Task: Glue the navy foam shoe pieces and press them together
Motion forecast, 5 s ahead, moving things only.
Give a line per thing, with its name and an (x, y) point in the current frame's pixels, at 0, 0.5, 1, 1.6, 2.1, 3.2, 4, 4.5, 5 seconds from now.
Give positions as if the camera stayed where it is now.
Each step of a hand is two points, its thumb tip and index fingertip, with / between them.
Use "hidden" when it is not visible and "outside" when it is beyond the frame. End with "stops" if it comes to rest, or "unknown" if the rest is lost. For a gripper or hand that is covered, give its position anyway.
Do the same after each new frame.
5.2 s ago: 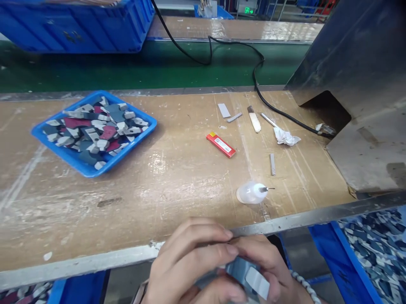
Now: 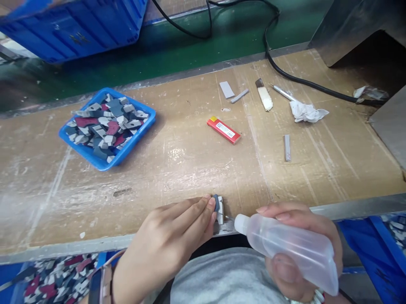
navy and gray foam shoe piece: (218, 209) (215, 207) (212, 214) (204, 218) (201, 219) (208, 218) (207, 218) (206, 222) (201, 228)
clear needle-tip glue bottle: (289, 247) (272, 247) (267, 262) (252, 193) (296, 184) (251, 236) (252, 228) (258, 226) (318, 209)
left hand: (214, 220)/(218, 213) (213, 214)/(212, 219) (210, 215)/(212, 222) (197, 229)/(207, 224) (192, 223)/(214, 222) (208, 217)/(210, 199) (209, 216)/(211, 200) (208, 221)/(210, 204) (207, 230)/(200, 213)
right hand: (269, 252)/(285, 223) (249, 248)/(272, 223) (242, 258)/(267, 244) (235, 194)/(239, 188) (310, 171)/(282, 178) (230, 236)/(246, 215) (232, 235)/(247, 211) (243, 228)/(253, 211) (304, 219)/(326, 199)

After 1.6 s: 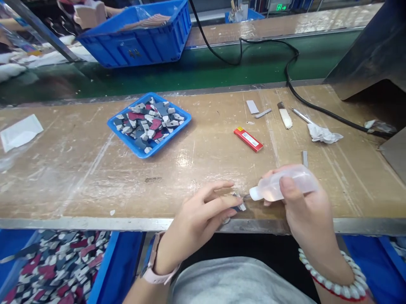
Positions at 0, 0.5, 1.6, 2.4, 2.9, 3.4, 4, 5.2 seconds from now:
navy and gray foam shoe piece: (237, 203) (234, 204) (238, 206) (237, 206) (237, 208) (236, 210) (242, 215) (234, 209)
clear needle-tip glue bottle: (285, 183) (323, 181) (290, 218) (288, 212) (286, 209) (329, 198) (339, 171) (328, 168)
left hand: (229, 212)/(241, 208) (225, 207)/(246, 208) (237, 206)/(242, 190) (237, 205)/(242, 191) (238, 209)/(242, 194) (240, 214)/(238, 197) (243, 214)/(237, 211) (234, 222)/(238, 213)
right hand: (277, 179)/(274, 179) (337, 168)/(312, 175) (269, 214)/(284, 197) (272, 211)/(281, 197) (279, 210)/(286, 198) (332, 205)/(348, 195) (327, 179)/(384, 159) (229, 206)/(233, 210)

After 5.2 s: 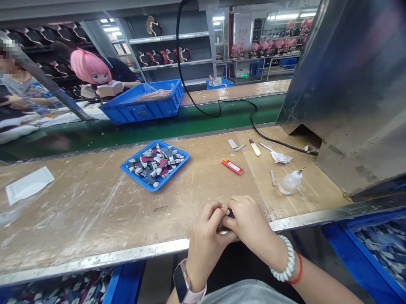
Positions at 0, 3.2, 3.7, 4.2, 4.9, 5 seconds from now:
navy and gray foam shoe piece: (228, 215) hidden hidden (230, 200) stops

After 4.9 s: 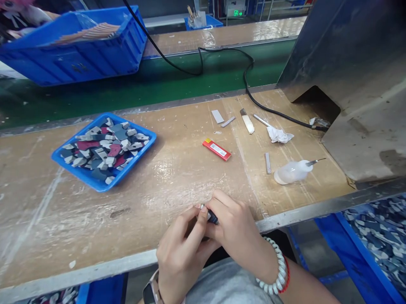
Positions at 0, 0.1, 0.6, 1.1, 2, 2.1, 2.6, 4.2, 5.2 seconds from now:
navy and gray foam shoe piece: (210, 215) (210, 215) (209, 214) (208, 214) (208, 215) (207, 214) (209, 214) (204, 221) (204, 220)
left hand: (213, 228)/(206, 214) (212, 226)/(206, 214) (211, 225)/(206, 212) (208, 223)/(205, 214) (210, 227)/(205, 214) (210, 226)/(205, 213) (207, 223)/(206, 213) unknown
right hand: (195, 214)/(207, 222) (195, 213)/(208, 221) (195, 215)/(210, 222) (197, 212)/(206, 225) (193, 218)/(208, 225) (192, 218)/(208, 225) (197, 213)/(209, 224) (194, 223)/(203, 228) (196, 217)/(205, 229)

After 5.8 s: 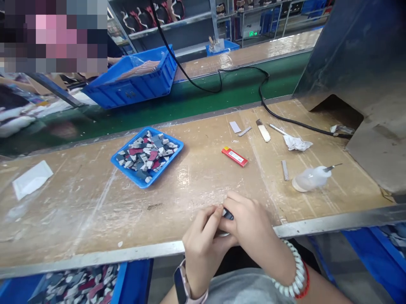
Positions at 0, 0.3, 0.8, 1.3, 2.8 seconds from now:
navy and gray foam shoe piece: (226, 215) (228, 217) (229, 218) (233, 242) outside
left hand: (234, 224)/(224, 212) (229, 225)/(228, 214) (232, 227)/(225, 210) (224, 254)/(225, 232) unknown
right hand: (216, 216)/(225, 220) (219, 215)/(227, 222) (223, 222)/(226, 217) (235, 247)/(225, 242) outside

